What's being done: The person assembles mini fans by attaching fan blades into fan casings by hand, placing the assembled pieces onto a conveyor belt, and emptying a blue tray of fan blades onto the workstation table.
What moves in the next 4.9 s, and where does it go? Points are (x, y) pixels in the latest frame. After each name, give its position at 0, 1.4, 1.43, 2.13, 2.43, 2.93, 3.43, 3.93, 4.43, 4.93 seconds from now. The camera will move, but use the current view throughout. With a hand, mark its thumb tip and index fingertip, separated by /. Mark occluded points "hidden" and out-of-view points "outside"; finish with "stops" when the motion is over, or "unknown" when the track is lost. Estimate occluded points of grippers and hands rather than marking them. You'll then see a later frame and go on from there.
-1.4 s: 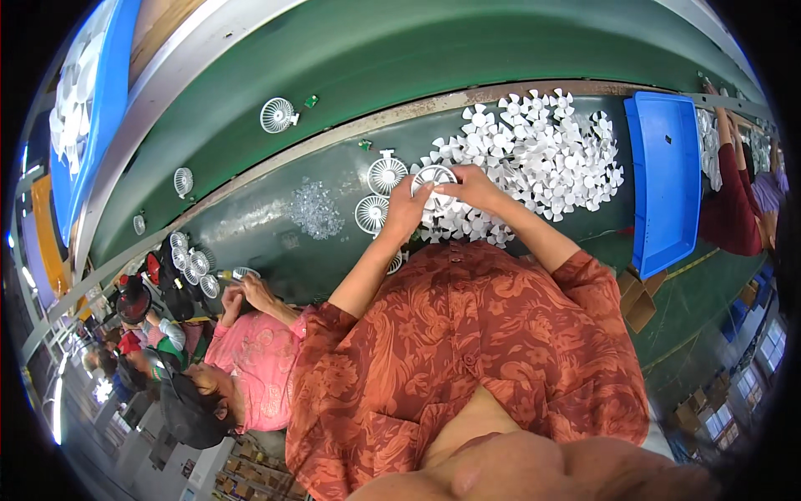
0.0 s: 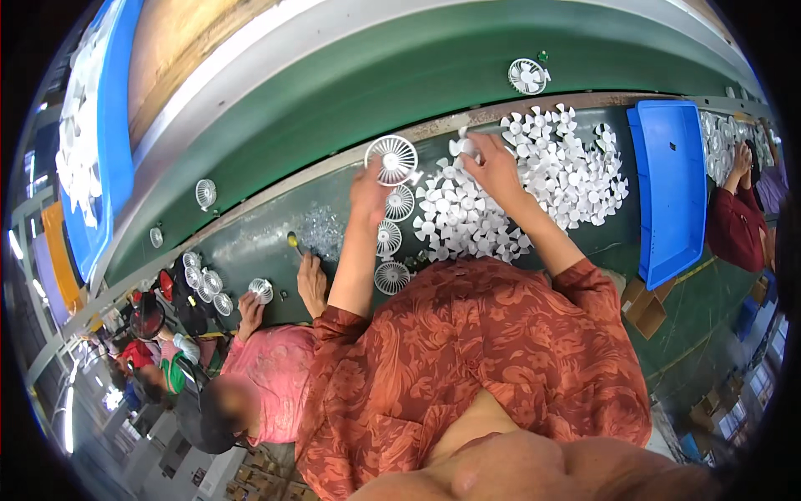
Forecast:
white round fan casing: (390, 160) (468, 75) (497, 77) stops
white round fan casing: (397, 203) (397, 203) (397, 203) (404, 183) (416, 182) (431, 193) (426, 188) (431, 185) (435, 189) (438, 189)
white fan blade: (462, 147) (469, 75) (497, 77) stops
white fan blade: hidden hidden hidden (507, 161) (476, 184) (435, 203) (426, 184) (432, 181) (438, 187) (439, 186)
left hand: (373, 154)/(384, 156) (388, 164)/(382, 161) (386, 169)/(378, 168) (389, 177)/(392, 177) (402, 172)/(411, 174) (431, 191)/(431, 185) stops
right hand: (465, 157)/(470, 137) (464, 112)/(470, 116) (472, 113)/(479, 115) (498, 171)/(503, 156) (476, 183)/(482, 164) (440, 206)/(442, 192) (433, 205)/(432, 186) (437, 201)/(433, 184) (439, 201)/(437, 186) (442, 200)/(442, 181)

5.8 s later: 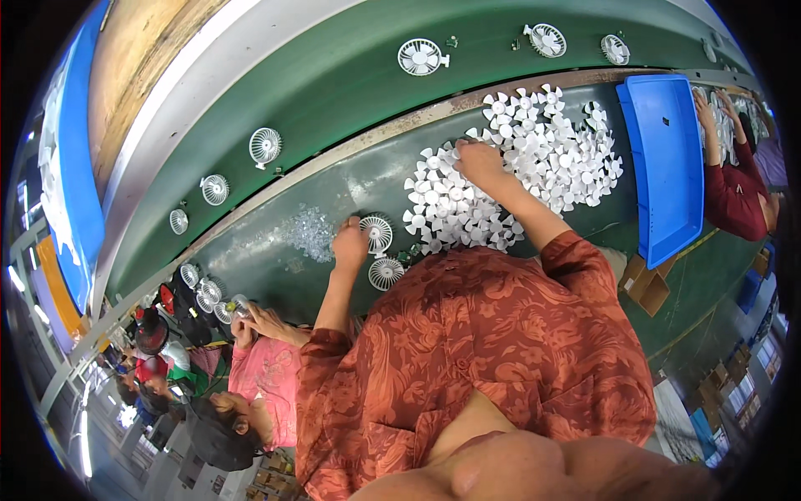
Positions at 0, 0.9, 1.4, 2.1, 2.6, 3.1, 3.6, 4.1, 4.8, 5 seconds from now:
white round fan casing: (373, 234) (400, 178) (406, 184) (417, 82) (562, 43) stops
white round fan casing: (264, 145) (264, 145) (264, 145) (264, 145) (306, 106) (375, 150) (419, 179) (426, 211) (424, 220) (411, 220)
white fan blade: (456, 153) (403, 187) (405, 181) (417, 85) (562, 43) stops
white fan blade: hidden hidden hidden hidden hidden (490, 117) (527, 116) (514, 111) (426, 214) (416, 219)
left hand: (363, 229)/(355, 222) (389, 170)/(402, 169) (406, 187)/(403, 181) (329, 126)/(317, 121) (294, 125)/(291, 126) (358, 160)/(362, 159) (391, 166)/(395, 164) (406, 182)/(410, 176) (413, 181)/(420, 181) (414, 189)/(415, 186)
right hand: (459, 162)/(463, 151) (421, 189)/(417, 170) (420, 190)/(422, 167) (434, 109)/(439, 100) (481, 116)/(483, 107) (483, 124)/(486, 113) (517, 125)/(521, 108) (509, 119)/(506, 111) (426, 199)/(424, 184) (426, 200)/(422, 182)

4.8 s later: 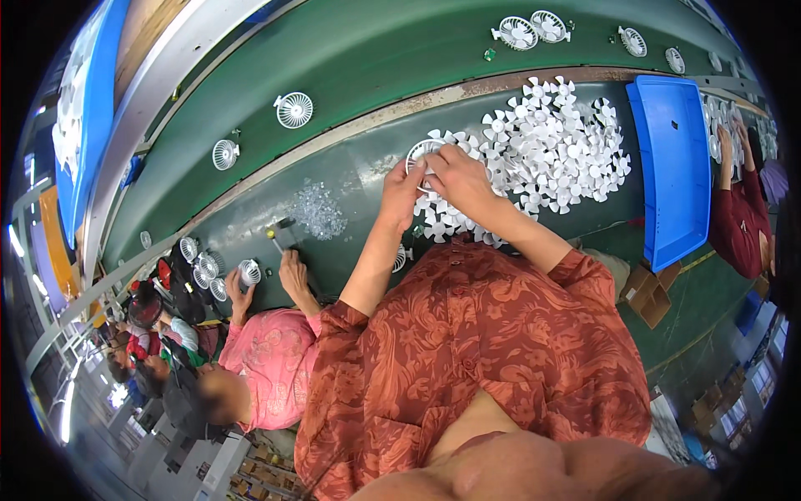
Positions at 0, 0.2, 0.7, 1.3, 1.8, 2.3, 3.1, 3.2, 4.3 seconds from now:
white round fan casing: (427, 164) (413, 168) (427, 169) (483, 28) stops
white round fan casing: (294, 110) (294, 110) (294, 110) (320, 92) (375, 132) (431, 158) (419, 159) (417, 160) (467, 50)
white fan blade: (429, 163) (418, 169) (427, 166) (483, 28) stops
white fan blade: hidden hidden hidden hidden hidden (520, 100) (426, 160) (423, 163) (467, 50)
left hand: (419, 159)/(426, 160) (419, 169)/(421, 166) (420, 175)/(420, 173) (312, 108)/(311, 109) (360, 149)/(364, 146) (400, 161)/(407, 159) (423, 163)/(426, 160) (423, 165)/(425, 161) (379, 241)/(374, 238)
right hand: (432, 178)/(430, 163) (431, 179)/(429, 159) (427, 185)/(438, 176) (536, 100)/(541, 85) (526, 105)/(533, 102) (517, 105)/(521, 92) (433, 174)/(432, 155) (436, 171)/(437, 151) (447, 181)/(442, 174)

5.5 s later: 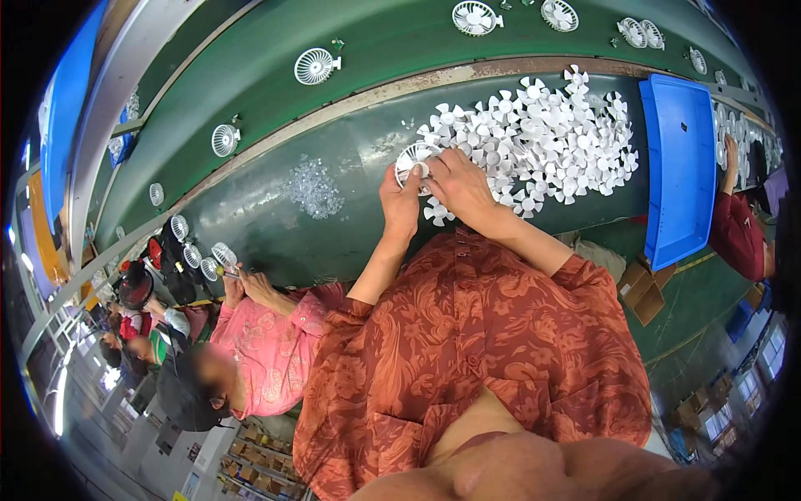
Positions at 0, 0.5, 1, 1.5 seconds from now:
white round fan casing: (418, 168) (422, 170) (431, 177) (426, 182)
white fan blade: (419, 167) (427, 171) (436, 179) (470, 147)
right hand: (431, 183)/(431, 166) (433, 182)/(431, 162) (443, 191)/(436, 168) (471, 153)/(470, 144)

